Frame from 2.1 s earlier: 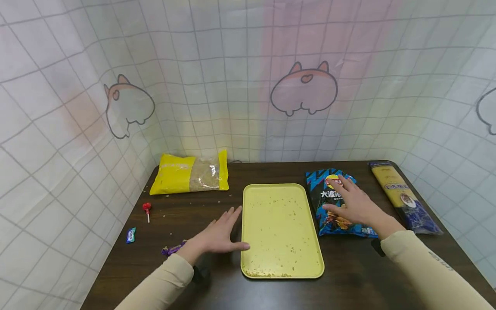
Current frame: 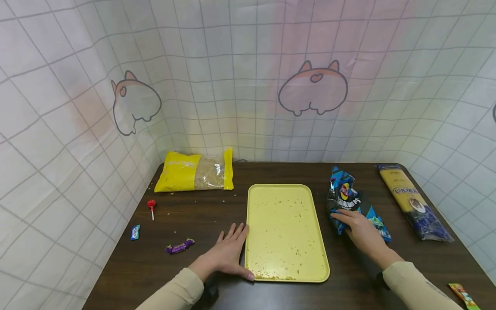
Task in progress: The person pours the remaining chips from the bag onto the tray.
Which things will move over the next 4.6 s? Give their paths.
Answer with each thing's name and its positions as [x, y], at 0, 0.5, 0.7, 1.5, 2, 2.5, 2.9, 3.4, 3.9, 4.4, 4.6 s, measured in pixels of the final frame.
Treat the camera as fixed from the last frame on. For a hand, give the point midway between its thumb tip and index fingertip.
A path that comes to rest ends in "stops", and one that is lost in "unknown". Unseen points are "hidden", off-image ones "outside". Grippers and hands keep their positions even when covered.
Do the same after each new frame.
blue Lay's chip bag: [353, 205] [348, 194] [328, 197] [300, 214] [301, 220] [302, 216] [302, 209] [302, 203] [300, 200] [299, 198] [299, 195]
right hand: [335, 218] [335, 212] [320, 213] [304, 225] [303, 218] [305, 204] [301, 195] [300, 188] [299, 183] stops

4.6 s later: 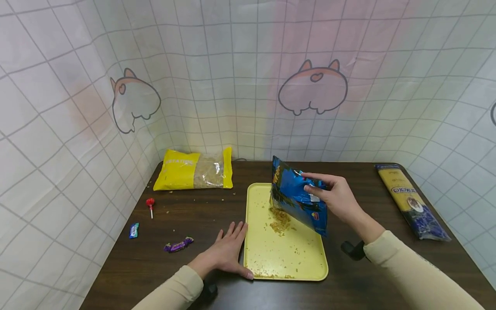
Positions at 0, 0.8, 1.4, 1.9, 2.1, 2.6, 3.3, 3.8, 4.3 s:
blue Lay's chip bag: [298, 195] [299, 192] [302, 193] [300, 204] [300, 206] [298, 215] [301, 218] [307, 203] [310, 195]
right hand: [300, 180] [305, 176] [307, 175] [304, 183] [303, 185] [302, 193] [305, 192] [309, 178] [311, 170]

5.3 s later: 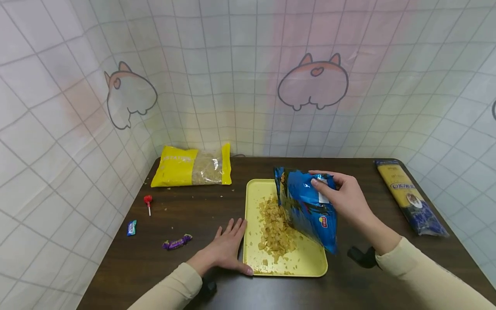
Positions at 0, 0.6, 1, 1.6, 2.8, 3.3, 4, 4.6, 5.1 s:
blue Lay's chip bag: [308, 205] [313, 205] [309, 191] [303, 182] [302, 197] [300, 179] [286, 203] [315, 217] [313, 190]
right hand: [307, 181] [313, 179] [308, 165] [310, 161] [302, 173] [307, 162] [289, 181] [314, 189] [321, 167]

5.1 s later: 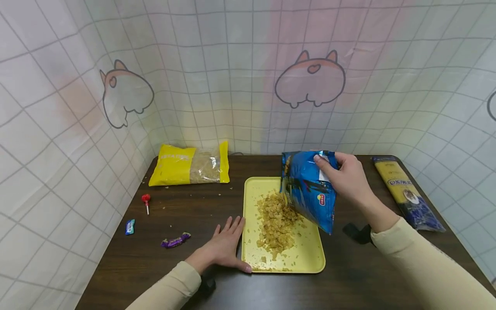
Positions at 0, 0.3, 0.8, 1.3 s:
blue Lay's chip bag: [310, 187] [312, 191] [325, 182] [351, 190]
right hand: [318, 164] [317, 167] [335, 158] [337, 195]

